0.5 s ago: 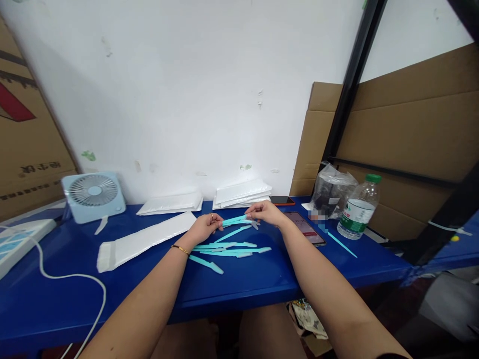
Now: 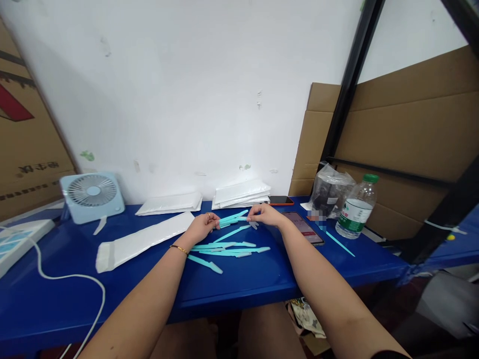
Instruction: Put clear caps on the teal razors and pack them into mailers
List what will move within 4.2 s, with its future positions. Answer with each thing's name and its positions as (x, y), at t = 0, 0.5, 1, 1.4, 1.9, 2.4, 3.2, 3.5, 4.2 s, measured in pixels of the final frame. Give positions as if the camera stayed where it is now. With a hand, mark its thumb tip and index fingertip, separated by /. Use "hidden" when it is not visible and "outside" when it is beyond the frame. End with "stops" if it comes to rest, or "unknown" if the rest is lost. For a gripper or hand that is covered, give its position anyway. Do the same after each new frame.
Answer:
teal razor: (236, 244) (236, 244) (236, 244) (234, 234) hidden hidden hidden hidden hidden
teal razor: hidden hidden (217, 246) (217, 246) (214, 245) (226, 228) hidden hidden hidden
teal razor: (250, 250) (250, 250) (250, 250) (250, 250) (250, 250) (250, 250) (230, 228) hidden hidden
left hand: (218, 220)/(218, 223) (227, 231)/(225, 231) (223, 231)/(219, 232) (222, 234)/(220, 237) (221, 238)/(217, 239) (222, 228)/(221, 223) (222, 229)/(219, 226) (230, 242)/(226, 242) (219, 250)/(214, 248)
right hand: (249, 219)/(249, 220) (247, 231)/(247, 227) (249, 239)/(250, 235) (250, 234)/(250, 233) (230, 249)/(233, 244) (260, 243)/(259, 236) (252, 231)/(254, 227) (244, 257)/(244, 251) (234, 242)/(235, 238)

